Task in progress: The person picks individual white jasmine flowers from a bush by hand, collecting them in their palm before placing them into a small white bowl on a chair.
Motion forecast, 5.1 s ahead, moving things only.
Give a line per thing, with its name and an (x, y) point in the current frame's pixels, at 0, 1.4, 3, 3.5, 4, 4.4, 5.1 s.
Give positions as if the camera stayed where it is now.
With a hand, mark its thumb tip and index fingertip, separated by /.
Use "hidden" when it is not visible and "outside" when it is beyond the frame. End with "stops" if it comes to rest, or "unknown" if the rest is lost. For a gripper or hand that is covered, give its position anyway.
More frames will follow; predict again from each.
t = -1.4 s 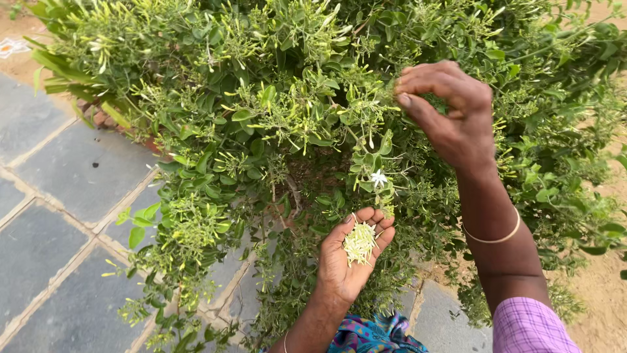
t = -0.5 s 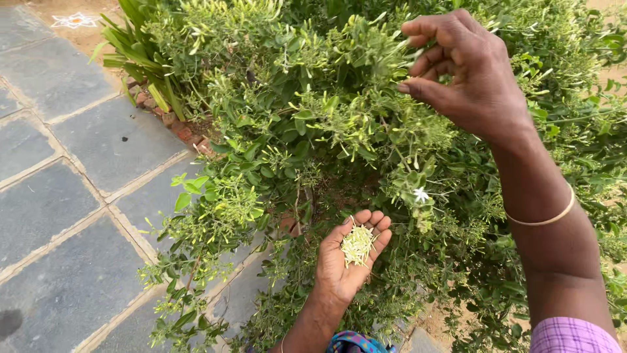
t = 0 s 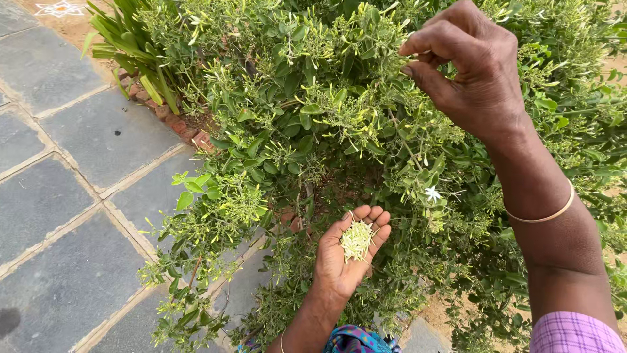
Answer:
handful of jasmine buds: (357, 240) (332, 230) (280, 145) (278, 154) (278, 153) (282, 153) (281, 157)
left hand: (348, 216)/(365, 210) (322, 204)/(338, 201) (258, 123)/(272, 106) (256, 133)/(271, 117) (256, 130)/(271, 115) (259, 131)/(276, 116) (261, 134)/(277, 120)
right hand: (407, 62)/(411, 53) (471, 61)/(478, 52) (298, 71)/(295, 64) (420, 11)/(405, 10) (421, 3)/(415, 9) (399, 29)/(395, 35) (408, 16)/(400, 16)

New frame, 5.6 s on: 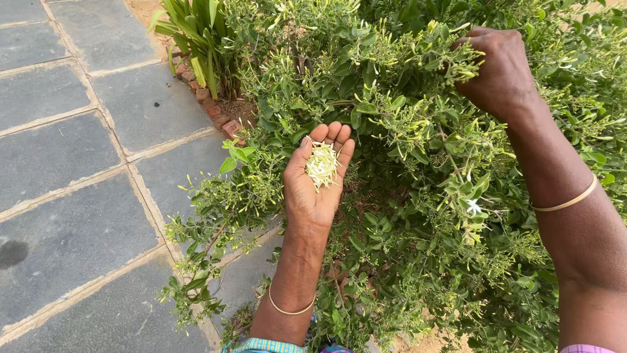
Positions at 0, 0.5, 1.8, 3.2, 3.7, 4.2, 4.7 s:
handful of jasmine buds: (321, 165) (323, 169) (340, 188) (270, 289) outside outside outside
left hand: (306, 141)/(322, 129) (308, 143)/(325, 132) (331, 148)/(352, 148) (291, 273)/(295, 291) outside outside outside
right hand: (460, 80)/(455, 49) (447, 91)/(448, 53) (342, 168)/(354, 151) (273, 305)/(295, 298) outside outside unknown

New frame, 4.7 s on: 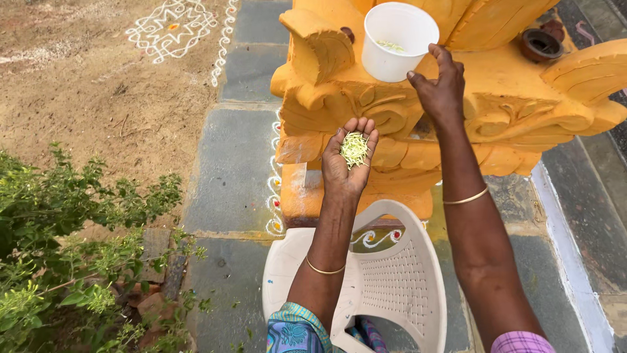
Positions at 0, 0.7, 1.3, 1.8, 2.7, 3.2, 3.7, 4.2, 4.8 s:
handful of jasmine buds: (354, 149) (319, 189) (311, 252) (307, 285) stops
small white plastic bowl: (399, 41) (358, 175) (311, 263) (311, 277) outside stops
left hand: (339, 132)/(352, 123) (303, 170)/(320, 162) (326, 256)/(329, 246) (318, 283)/(319, 280) unknown
right hand: (416, 70)/(433, 48) (382, 211)/(385, 197) (339, 295)/(339, 283) (335, 308)/(336, 298) (316, 332)/(317, 315) (282, 348)/(281, 331) outside outside outside

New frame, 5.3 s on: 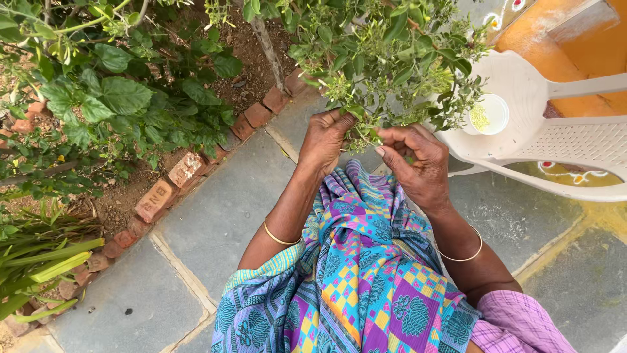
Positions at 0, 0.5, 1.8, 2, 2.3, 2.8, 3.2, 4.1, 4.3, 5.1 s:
leafy jasmine branch: (359, 113) (364, 115) (370, 114) (371, 114) (372, 117) (318, 140) (310, 135) (310, 133) (304, 132) (280, 126)
left hand: (354, 115)/(361, 112) (356, 115)/(365, 114) (370, 116)/(377, 116) (377, 112)/(384, 111) (378, 115)/(386, 118) (316, 135)/(328, 136) (303, 129)/(318, 136) (300, 128)/(317, 136) (297, 129)/(314, 137) (288, 125)/(305, 132)
right hand: (378, 150)/(383, 132) (405, 151)/(406, 147) (431, 137)/(429, 132) (408, 164)/(398, 159) (380, 147)/(369, 147) (419, 188)/(410, 187) (380, 163)/(371, 168) (370, 155)/(371, 143) (382, 155)/(383, 149) (462, 157)/(459, 156)

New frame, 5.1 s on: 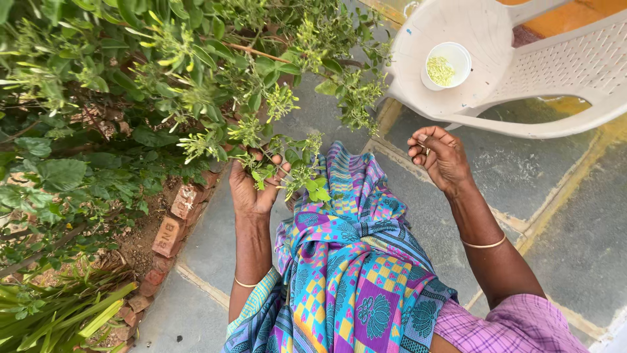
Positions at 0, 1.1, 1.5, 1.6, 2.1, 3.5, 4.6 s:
leafy jasmine branch: (250, 145) (253, 161) (251, 155) (255, 152) (229, 170) (220, 183) (251, 181)
left hand: (234, 154)/(253, 156) (232, 165)/(255, 168) (230, 161)/(253, 161) (234, 159)/(253, 158) (223, 176)/(239, 172) (205, 185)/(234, 188) (227, 186)/(253, 182)
right hand: (421, 136)/(417, 136) (285, 88)/(282, 89) (306, 86)/(307, 86) (313, 80)/(313, 82) (286, 91)/(279, 94) (279, 140)/(272, 128) (273, 139)/(271, 137)

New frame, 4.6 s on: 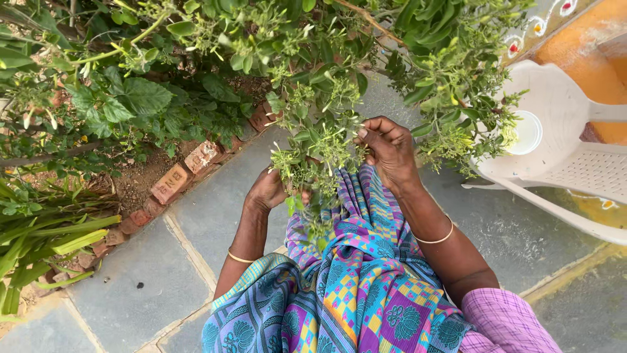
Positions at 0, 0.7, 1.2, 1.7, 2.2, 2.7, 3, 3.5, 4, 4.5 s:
leafy jasmine branch: (309, 162) (251, 149) (266, 150) (268, 149) (271, 143) (278, 141) (279, 142) (280, 142) (283, 144) (287, 147)
left hand: (286, 157)/(308, 163) (231, 159)/(248, 158) (247, 157)/(262, 167) (251, 158)/(266, 167) (260, 151)/(274, 160) (267, 157)/(280, 161) (266, 155)/(278, 162) (267, 155)/(281, 162) (272, 160)/(283, 170) (276, 161)/(278, 169)
right hand: (362, 131)/(361, 128) (378, 136)/(377, 129) (346, 127)/(339, 121) (355, 124)/(343, 120) (367, 114)/(363, 107) (364, 134)/(355, 132) (358, 123)/(351, 127) (354, 127)/(356, 131) (366, 148)/(359, 138) (345, 136)/(348, 132)

